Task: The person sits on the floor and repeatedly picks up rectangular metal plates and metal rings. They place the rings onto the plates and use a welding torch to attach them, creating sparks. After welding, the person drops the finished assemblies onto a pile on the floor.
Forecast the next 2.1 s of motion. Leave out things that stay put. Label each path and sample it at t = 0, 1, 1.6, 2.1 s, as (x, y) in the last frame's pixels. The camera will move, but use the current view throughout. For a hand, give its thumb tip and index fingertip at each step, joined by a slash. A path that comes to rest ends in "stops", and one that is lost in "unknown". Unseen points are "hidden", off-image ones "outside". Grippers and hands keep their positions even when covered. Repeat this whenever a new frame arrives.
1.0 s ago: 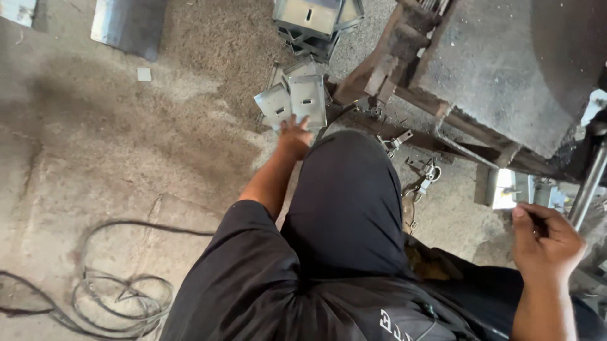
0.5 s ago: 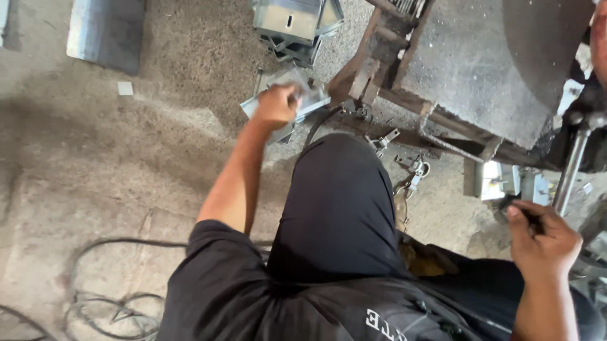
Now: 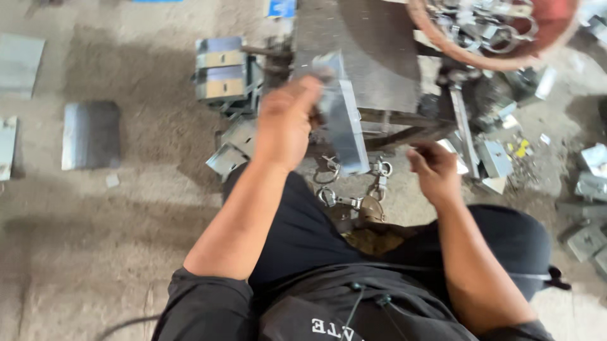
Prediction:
slotted rectangular metal plate: (340, 114) (345, 100) stops
metal ring with latch shank: hidden hidden (461, 101) (432, 128)
left hand: (316, 89)/(327, 83) (529, 69)/(484, 56) (452, 58)/(448, 74) (425, 97)/(423, 101)
right hand: (412, 152)/(412, 147) (409, 142)/(406, 132) (493, 140)/(487, 118) (453, 143)/(454, 142)

